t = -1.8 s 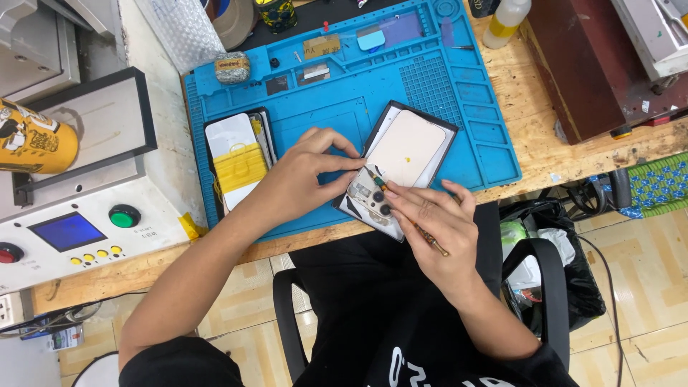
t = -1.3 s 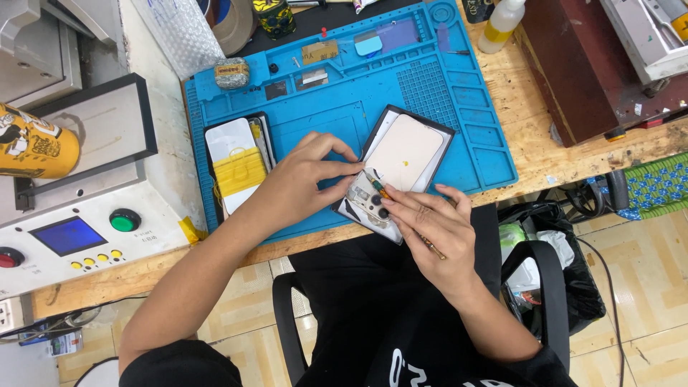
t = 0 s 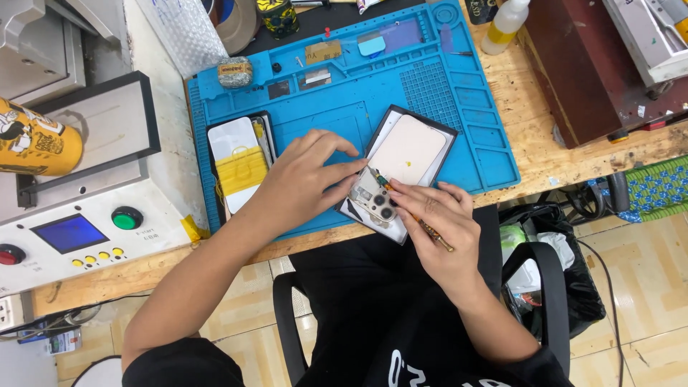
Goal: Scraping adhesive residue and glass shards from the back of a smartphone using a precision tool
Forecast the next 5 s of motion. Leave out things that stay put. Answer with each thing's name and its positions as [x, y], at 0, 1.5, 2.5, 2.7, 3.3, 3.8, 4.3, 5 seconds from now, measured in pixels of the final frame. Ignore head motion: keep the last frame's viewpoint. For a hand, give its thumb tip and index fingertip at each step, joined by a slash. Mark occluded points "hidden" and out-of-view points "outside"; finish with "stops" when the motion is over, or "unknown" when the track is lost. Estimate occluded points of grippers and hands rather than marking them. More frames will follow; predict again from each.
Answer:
orange and green precision scraper tool: [413, 214] [414, 216] [415, 222] [420, 221] [434, 226] [446, 228] [458, 233] [474, 221]
left hand: [352, 177]/[363, 168] [357, 173]/[357, 169] [361, 170]/[357, 171] [362, 169]/[356, 171] [366, 157]/[363, 159] [372, 151]/[363, 160] [373, 149]/[367, 155] [373, 178]/[359, 179]
right hand: [398, 206]/[391, 196] [398, 212]/[392, 199] [397, 217]/[389, 205] [405, 221]/[394, 208] [417, 229]/[407, 216] [427, 231]/[418, 219] [438, 235]/[429, 219] [464, 217]/[452, 205]

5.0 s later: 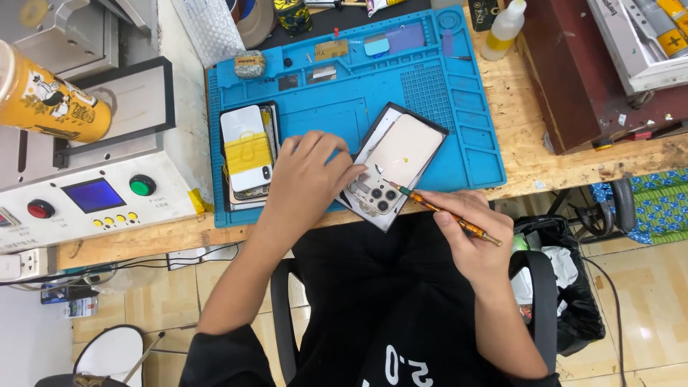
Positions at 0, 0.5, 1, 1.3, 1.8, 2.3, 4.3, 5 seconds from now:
orange and green precision scraper tool: [444, 213] [440, 213] [414, 208] [409, 207] [401, 211] [395, 213] stops
left hand: [360, 168]/[346, 168] [337, 196]/[344, 188] [344, 179]/[355, 164] [348, 179]/[366, 160] [349, 178]/[367, 164] [345, 174]/[367, 165] stops
right hand: [436, 208]/[426, 196] [426, 207]/[422, 194] [399, 203]/[396, 192] [393, 202]/[389, 190] [389, 204]/[384, 194] [388, 208]/[380, 199] stops

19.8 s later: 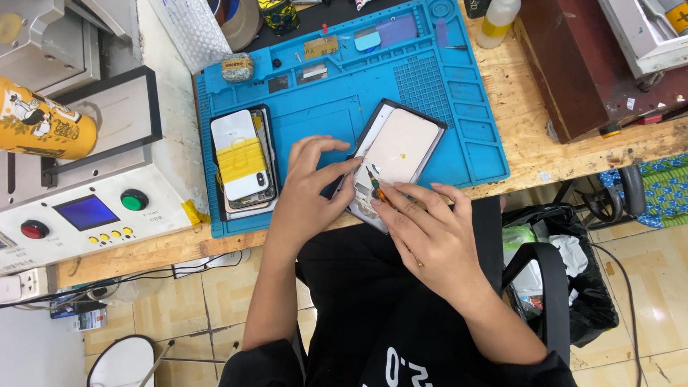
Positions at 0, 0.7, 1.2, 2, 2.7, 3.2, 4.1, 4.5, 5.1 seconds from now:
orange and green precision scraper tool: [393, 218] [402, 209] [391, 216] [399, 213] [398, 215] [395, 217] [392, 193] [392, 199] [390, 212]
left hand: [350, 175]/[364, 162] [352, 176]/[363, 163] [352, 175]/[364, 164] [349, 177]/[367, 162] [350, 177]/[362, 165] [352, 178]/[362, 166] [353, 161]/[360, 149] [358, 163]/[360, 156] [355, 172]/[360, 166]
right hand: [386, 216]/[373, 206] [390, 206]/[379, 196] [383, 211]/[370, 203] [385, 207]/[377, 197] [383, 211]/[375, 201] [379, 209]/[369, 197] [382, 183]/[373, 175] [381, 190]/[369, 176] [378, 201]/[367, 189]

